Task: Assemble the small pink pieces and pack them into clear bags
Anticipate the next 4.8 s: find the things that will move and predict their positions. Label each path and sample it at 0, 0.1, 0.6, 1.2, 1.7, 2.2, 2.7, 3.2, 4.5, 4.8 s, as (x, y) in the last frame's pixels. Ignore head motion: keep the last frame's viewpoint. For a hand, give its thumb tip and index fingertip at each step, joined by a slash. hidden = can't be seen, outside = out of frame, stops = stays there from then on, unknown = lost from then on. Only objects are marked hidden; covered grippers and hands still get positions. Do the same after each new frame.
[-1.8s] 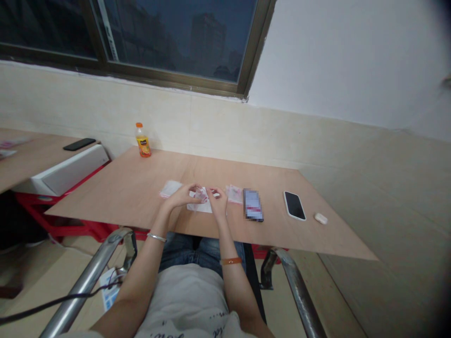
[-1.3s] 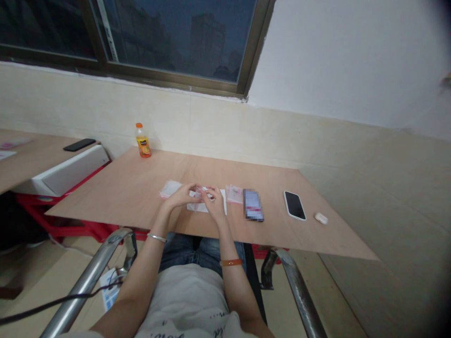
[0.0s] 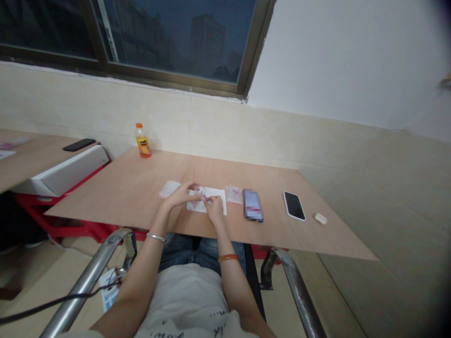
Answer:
right hand: (206, 200)/(206, 200) (207, 198)/(207, 198) (203, 192)/(202, 191) (206, 191)/(203, 192) (211, 200)/(211, 194) (211, 201)/(208, 197) (211, 201)/(207, 200) (211, 196)/(211, 197) (205, 200)/(202, 199) (202, 203)/(200, 199)

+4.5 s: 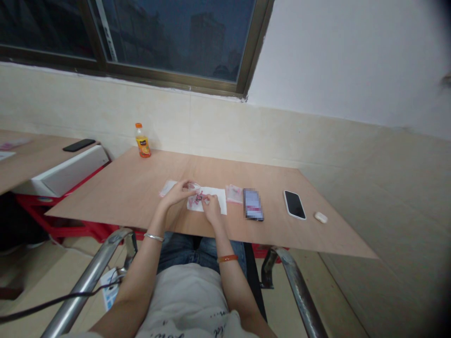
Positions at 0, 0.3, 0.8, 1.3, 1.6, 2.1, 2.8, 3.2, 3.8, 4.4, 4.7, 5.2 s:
small clear zip bag: (194, 195) (194, 195) (194, 195) (194, 194) (195, 193) (199, 193) (203, 194) (203, 192) (204, 191) stops
left hand: (198, 192)/(196, 186) (198, 192)/(197, 185) (199, 192)/(197, 186) (199, 193)/(197, 185) (200, 196)/(198, 187) (205, 198)/(204, 190) (204, 192)/(201, 188) (204, 186)/(202, 188) (203, 183)/(201, 185) (206, 186)/(207, 186) stops
right hand: (205, 199)/(202, 198) (202, 202)/(200, 198) (201, 202)/(199, 200) (203, 199)/(202, 199) (210, 189)/(209, 190) (206, 190)/(205, 191) (210, 189)/(208, 192) (214, 187)/(214, 185) stops

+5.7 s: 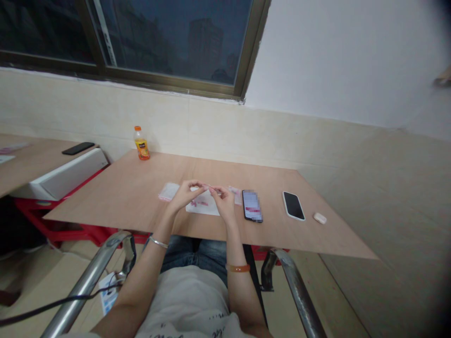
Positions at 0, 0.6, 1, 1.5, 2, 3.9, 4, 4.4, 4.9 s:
small clear zip bag: (206, 193) (205, 191) (206, 192) (206, 193) (213, 199) (222, 197) (222, 197) (224, 198) hidden
left hand: (207, 188)/(206, 189) (204, 186)/(203, 186) (205, 188)/(203, 188) (205, 189)/(203, 190) (211, 196)/(209, 198) (224, 199)/(222, 198) (224, 200)/(224, 197) (223, 203)/(227, 205) (224, 206)/(231, 207)
right hand: (211, 190)/(208, 190) (213, 189)/(212, 189) (214, 189)/(213, 190) (214, 191)/(212, 192) (219, 196)/(217, 194) (234, 188)/(226, 181) (235, 189)/(226, 181) (241, 193)/(231, 184) (242, 195)/(235, 186)

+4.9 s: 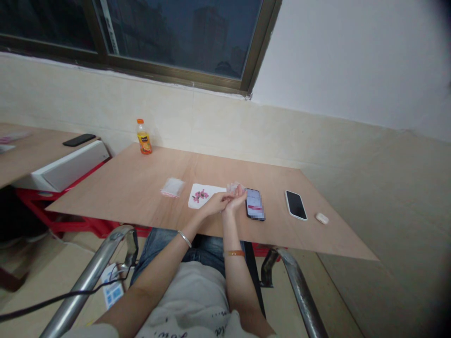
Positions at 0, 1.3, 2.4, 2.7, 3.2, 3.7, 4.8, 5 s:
small clear zip bag: hidden (173, 186) (192, 185) (198, 187) (200, 189) (204, 191) (208, 191) (210, 191)
left hand: (228, 203)/(234, 205) (174, 194)/(163, 191) (192, 175)/(187, 185) (204, 179)/(200, 188) (205, 184)/(202, 189) (206, 185)/(204, 190) (207, 188)/(205, 194) (208, 190)/(206, 195)
right hand: (246, 193)/(239, 184) (235, 189)/(233, 184) (203, 188)/(202, 186) (202, 187)/(197, 188) (205, 188)/(199, 191) (208, 186)/(204, 189) (210, 189)/(206, 192) (214, 188)/(211, 193)

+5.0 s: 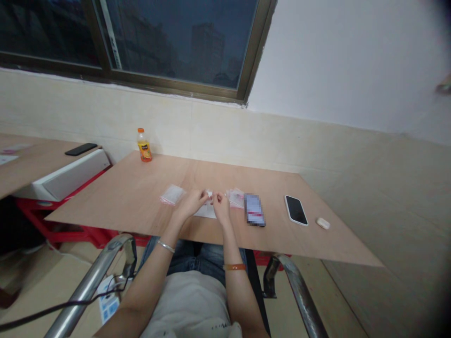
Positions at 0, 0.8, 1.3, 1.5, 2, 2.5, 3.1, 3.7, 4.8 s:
small clear zip bag: (209, 197) (201, 195) stops
left hand: (207, 196)/(205, 201) (202, 195)/(204, 191) (203, 204)/(208, 194) (201, 202)/(201, 196) (204, 200)/(195, 196) (205, 202)/(197, 195) (204, 203)/(201, 196) (205, 198)/(200, 194) (203, 203)/(201, 188)
right hand: (213, 194)/(210, 199) (204, 202)/(205, 192) (202, 199)/(201, 193) (208, 194)/(203, 194) (198, 208)/(200, 207) (201, 205)/(202, 206) (204, 195)/(202, 193) (199, 206)/(198, 205) (217, 196)/(215, 195)

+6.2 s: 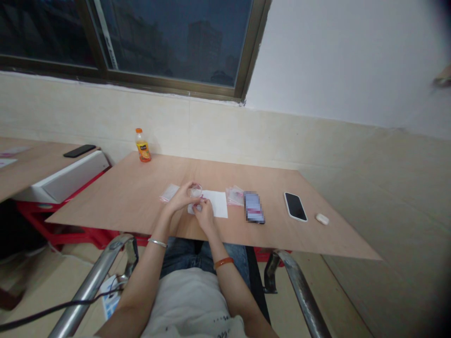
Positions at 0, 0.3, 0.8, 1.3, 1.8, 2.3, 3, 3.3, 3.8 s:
left hand: (202, 200)/(200, 189) (202, 200)/(199, 190) (203, 205)/(200, 196) (202, 204)/(200, 195) (203, 201)/(200, 190) (202, 200)/(199, 190) (204, 206)/(202, 199) stops
right hand: (196, 205)/(195, 203) (196, 206)/(194, 205) (209, 193)/(208, 193) (208, 193)/(206, 192) (198, 205)/(198, 203) (197, 206)/(197, 203) (209, 193)/(208, 192) (207, 194)/(206, 193) (214, 192)/(211, 192)

